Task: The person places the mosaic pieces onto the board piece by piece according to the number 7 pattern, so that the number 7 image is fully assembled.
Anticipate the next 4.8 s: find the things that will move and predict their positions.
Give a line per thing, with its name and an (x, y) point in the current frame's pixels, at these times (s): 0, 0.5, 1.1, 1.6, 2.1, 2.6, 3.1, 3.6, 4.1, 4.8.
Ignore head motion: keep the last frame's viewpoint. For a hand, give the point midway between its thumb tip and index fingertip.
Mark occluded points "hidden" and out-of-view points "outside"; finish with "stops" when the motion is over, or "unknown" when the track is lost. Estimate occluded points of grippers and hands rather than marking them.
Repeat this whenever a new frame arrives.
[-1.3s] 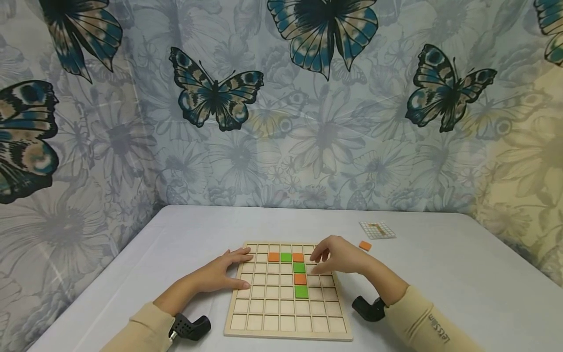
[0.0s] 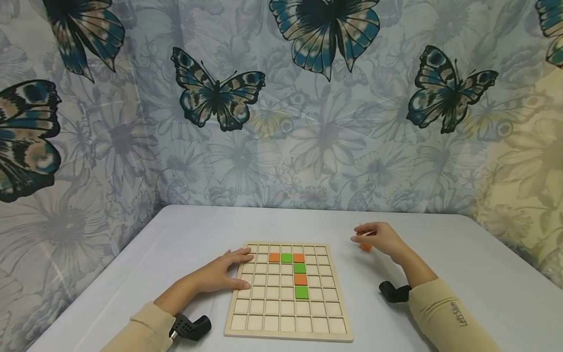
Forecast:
orange square mosaic tile: (366, 247) (366, 247) (366, 247) (365, 246) (365, 247) (365, 247) (365, 248) (359, 245) (351, 247) (337, 251)
right hand: (360, 235) (367, 238) (372, 241) (375, 248) (376, 250) (377, 251) (376, 251) (369, 249) (362, 251) (346, 254)

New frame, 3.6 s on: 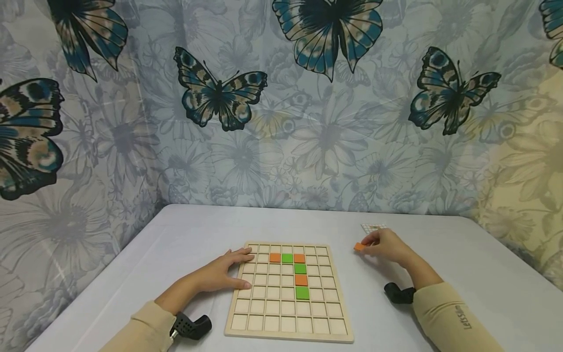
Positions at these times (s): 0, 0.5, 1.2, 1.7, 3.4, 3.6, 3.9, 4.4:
orange square mosaic tile: (360, 246) (352, 248) (338, 252) (330, 256) (310, 276) (307, 280) (306, 286) (304, 296)
right hand: (370, 250) (363, 252) (347, 255) (339, 258) (319, 279) (317, 283) (315, 289) (314, 298)

